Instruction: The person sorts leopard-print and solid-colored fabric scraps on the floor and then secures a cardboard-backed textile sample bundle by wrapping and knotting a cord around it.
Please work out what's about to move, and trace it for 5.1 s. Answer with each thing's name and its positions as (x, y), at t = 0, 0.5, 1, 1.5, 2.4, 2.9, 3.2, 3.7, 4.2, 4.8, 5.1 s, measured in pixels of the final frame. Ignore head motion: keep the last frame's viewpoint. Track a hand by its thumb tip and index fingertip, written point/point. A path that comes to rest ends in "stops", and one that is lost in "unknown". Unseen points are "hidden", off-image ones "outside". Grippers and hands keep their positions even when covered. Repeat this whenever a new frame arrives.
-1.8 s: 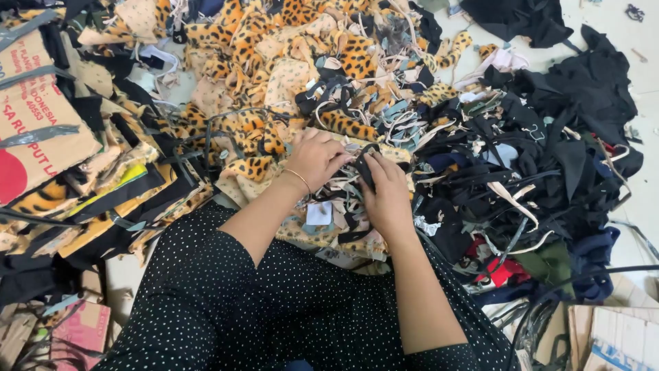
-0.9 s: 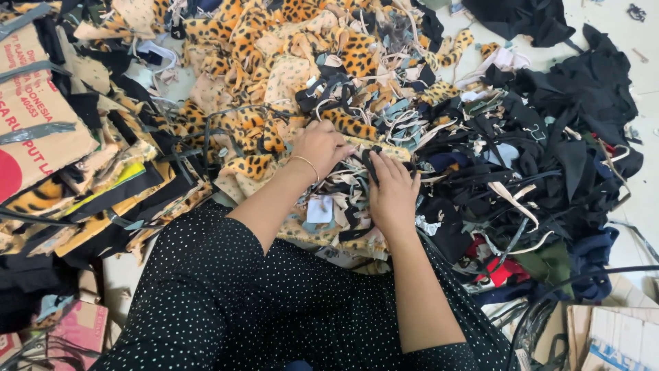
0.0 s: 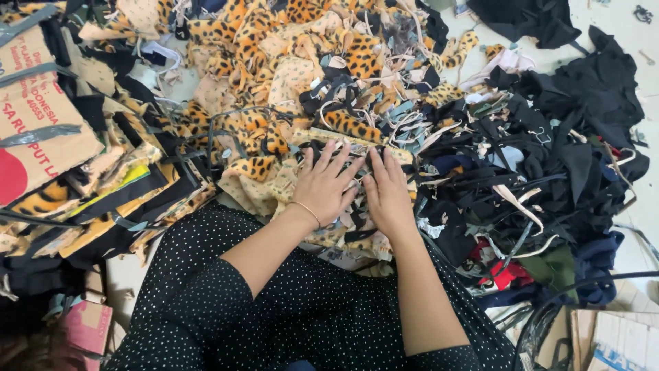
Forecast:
pale blue and dark scrap bunch: hidden hidden hidden hidden hidden hidden hidden hidden (423, 136) (488, 107) (452, 174)
bunch of mixed thin fabric scraps: (407, 126) (407, 126) (409, 109) (445, 93) (353, 201) (357, 198) (360, 197) (389, 190) hidden hidden hidden
left hand: (356, 190)/(361, 158) (362, 189)/(370, 157) (365, 190)/(374, 156) (365, 189)/(373, 156) (328, 220)/(337, 175) (338, 228)/(332, 208) (335, 209)/(334, 189) (390, 199)/(387, 158) (392, 199)/(396, 160) (396, 202)/(394, 160) (364, 190)/(368, 152)
right hand: (367, 176)/(371, 148) (372, 179)/(378, 153) (402, 129)/(413, 91) (450, 109)/(455, 101) (393, 227)/(394, 208) (389, 228)/(386, 221) (386, 227)/(383, 214) (433, 150)/(435, 143) (422, 140)/(426, 131) (493, 118)/(506, 106) (449, 193)/(461, 173)

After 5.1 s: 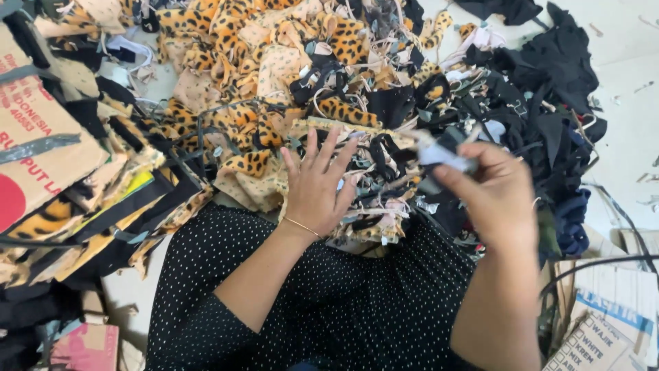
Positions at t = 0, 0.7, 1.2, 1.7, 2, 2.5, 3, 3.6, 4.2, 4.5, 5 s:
orange leopard-print fabric piece: (247, 164) (247, 164) (247, 164) (247, 164) (251, 164) (253, 163) (334, 192) (343, 221) (408, 195) (355, 215) (349, 249)
pale blue and dark scrap bunch: (441, 157) (378, 213) (372, 209) stops
left hand: (355, 179)/(355, 140) (372, 209)/(363, 199) (363, 200)/(370, 174) (286, 167)/(292, 147) (249, 168)/(249, 152) (247, 169)/(244, 164) (345, 192)/(335, 182) (311, 187)/(332, 193) (315, 190)/(310, 180) (353, 211)/(343, 171) (352, 250)/(355, 227)
right hand: (439, 175)/(449, 155) (388, 215)/(387, 204) (384, 198)/(392, 174) (350, 197)/(358, 165) (352, 195)/(359, 164) (352, 197)/(359, 166) (366, 232)/(350, 186) (371, 217)/(364, 188) (417, 201)/(419, 179) (368, 214)/(363, 190) (423, 170)/(423, 159)

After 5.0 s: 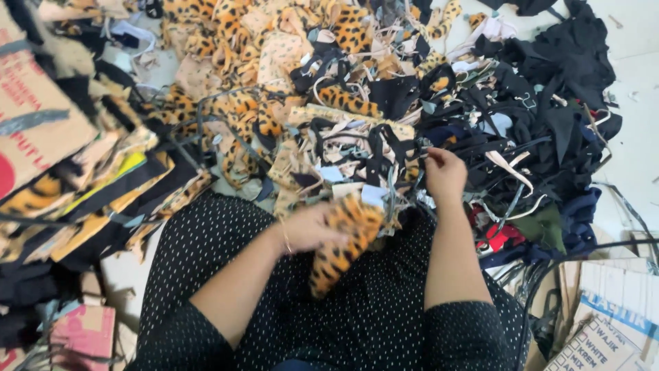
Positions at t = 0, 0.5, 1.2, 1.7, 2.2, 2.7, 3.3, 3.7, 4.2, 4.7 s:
orange leopard-print fabric piece: (346, 239) (367, 255) (352, 267) stops
bunch of beige fabric strips: hidden hidden (435, 144) (293, 176) (290, 184) (295, 172) (298, 170) (286, 162) (293, 165) (294, 162)
left hand: (350, 241)/(355, 219) (352, 271)/(364, 252) (294, 204)/(303, 198) (279, 199)/(276, 177) (289, 184)/(275, 171) (282, 185)/(275, 162) (297, 198)/(292, 171) (298, 193)/(294, 166) (313, 188)/(293, 171) (309, 192)/(289, 171)
right hand: (428, 163)/(429, 153) (426, 149)/(422, 145) (447, 140)/(459, 126) (306, 195)/(307, 175) (311, 213)/(298, 201) (284, 222)/(272, 207) (307, 185)/(316, 160) (287, 180)/(292, 163) (326, 165)/(315, 149) (338, 142)/(327, 129)

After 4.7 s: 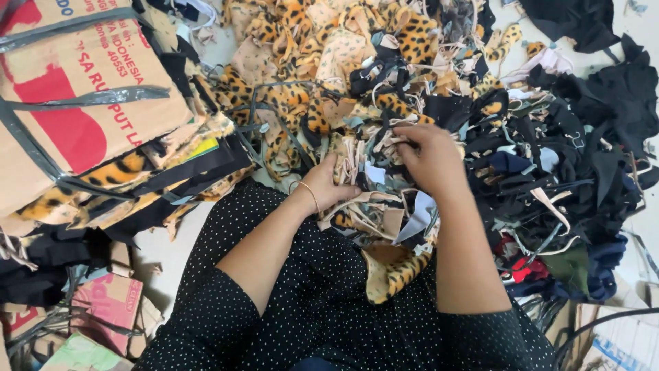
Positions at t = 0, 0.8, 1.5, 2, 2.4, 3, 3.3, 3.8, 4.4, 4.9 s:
bunch of beige fabric strips: (349, 162) (345, 163) (358, 173) (366, 170) (361, 167) (362, 167) (361, 168) stops
left hand: (362, 194)/(341, 170) (369, 192)/(351, 163) (364, 167)/(359, 164) (357, 185)/(351, 160) (354, 184)/(348, 158) stops
right hand: (403, 150)/(394, 135) (352, 166)/(354, 157) (374, 184)/(366, 178) (439, 197)/(435, 183) (444, 177)/(473, 162) (454, 157)/(463, 140) (391, 129)/(403, 100) (373, 142)/(375, 125) (404, 131)/(405, 129) (371, 127)/(375, 124)

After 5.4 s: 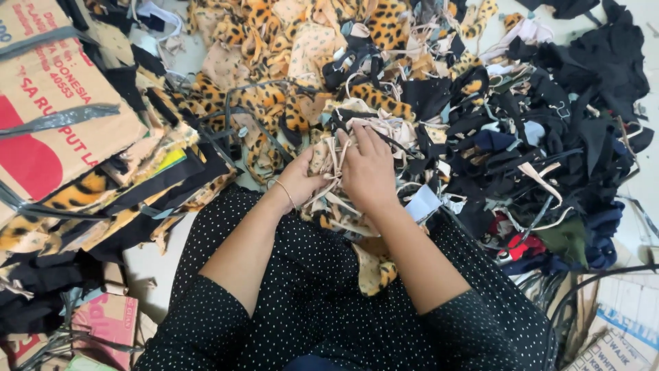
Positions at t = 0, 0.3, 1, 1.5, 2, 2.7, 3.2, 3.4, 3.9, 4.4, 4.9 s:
orange leopard-print fabric piece: (375, 268) (375, 268) (375, 268) (374, 264) (391, 243) (367, 206) (375, 194) (376, 192) (358, 198) (367, 192) (369, 191)
bunch of beige fabric strips: (332, 163) (333, 161) (356, 188) (369, 207) (369, 207) hidden hidden hidden hidden hidden hidden
left hand: (332, 181)/(329, 150) (335, 176)/(325, 147) (375, 228)/(331, 142) (374, 226)/(342, 149) (386, 236)/(383, 218) (327, 185)/(338, 181) (332, 198)/(334, 184) (335, 198)/(337, 177) (321, 214)/(320, 203) (334, 197)/(327, 188) (331, 197)/(330, 180)
right hand: (345, 152)/(339, 131) (382, 161)/(373, 142) (382, 232)/(371, 202) (390, 287)/(381, 274) (401, 256)/(397, 227) (413, 206)/(424, 179) (409, 215)/(427, 170) (404, 215)/(429, 166) (384, 219)/(397, 173) (396, 204)/(405, 171) (402, 204)/(407, 176)

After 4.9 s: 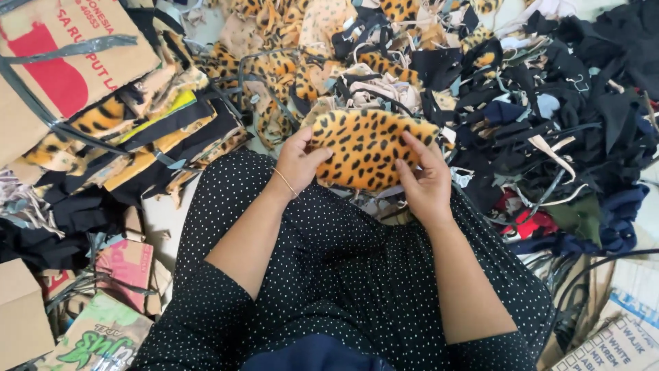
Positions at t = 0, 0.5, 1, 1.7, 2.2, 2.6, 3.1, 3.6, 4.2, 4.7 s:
orange leopard-print fabric piece: (369, 148) (362, 146) (362, 148) (354, 142) (352, 148) stops
orange leopard-print fabric piece: (325, 23) (325, 23) (325, 23) (325, 23) (325, 23) (328, 16) outside (417, 127) (402, 128) (365, 105)
left hand: (331, 153)/(330, 137) (314, 152)/(312, 104) (317, 155)/(329, 122) (333, 120)/(335, 96) (354, 95)/(351, 84) (323, 57)/(318, 32) (356, 52)/(367, 17) (414, 146)/(397, 45) (377, 108)/(374, 65) (334, 95)/(324, 53)
right hand: (400, 162)/(405, 133) (382, 167)/(408, 116) (374, 170)/(401, 123) (360, 152)/(366, 118) (359, 148)/(374, 116) (375, 136)/(383, 105) (394, 123)/(422, 78) (453, 122)/(438, 118) (453, 112)/(424, 108) (392, 109)/(414, 71)

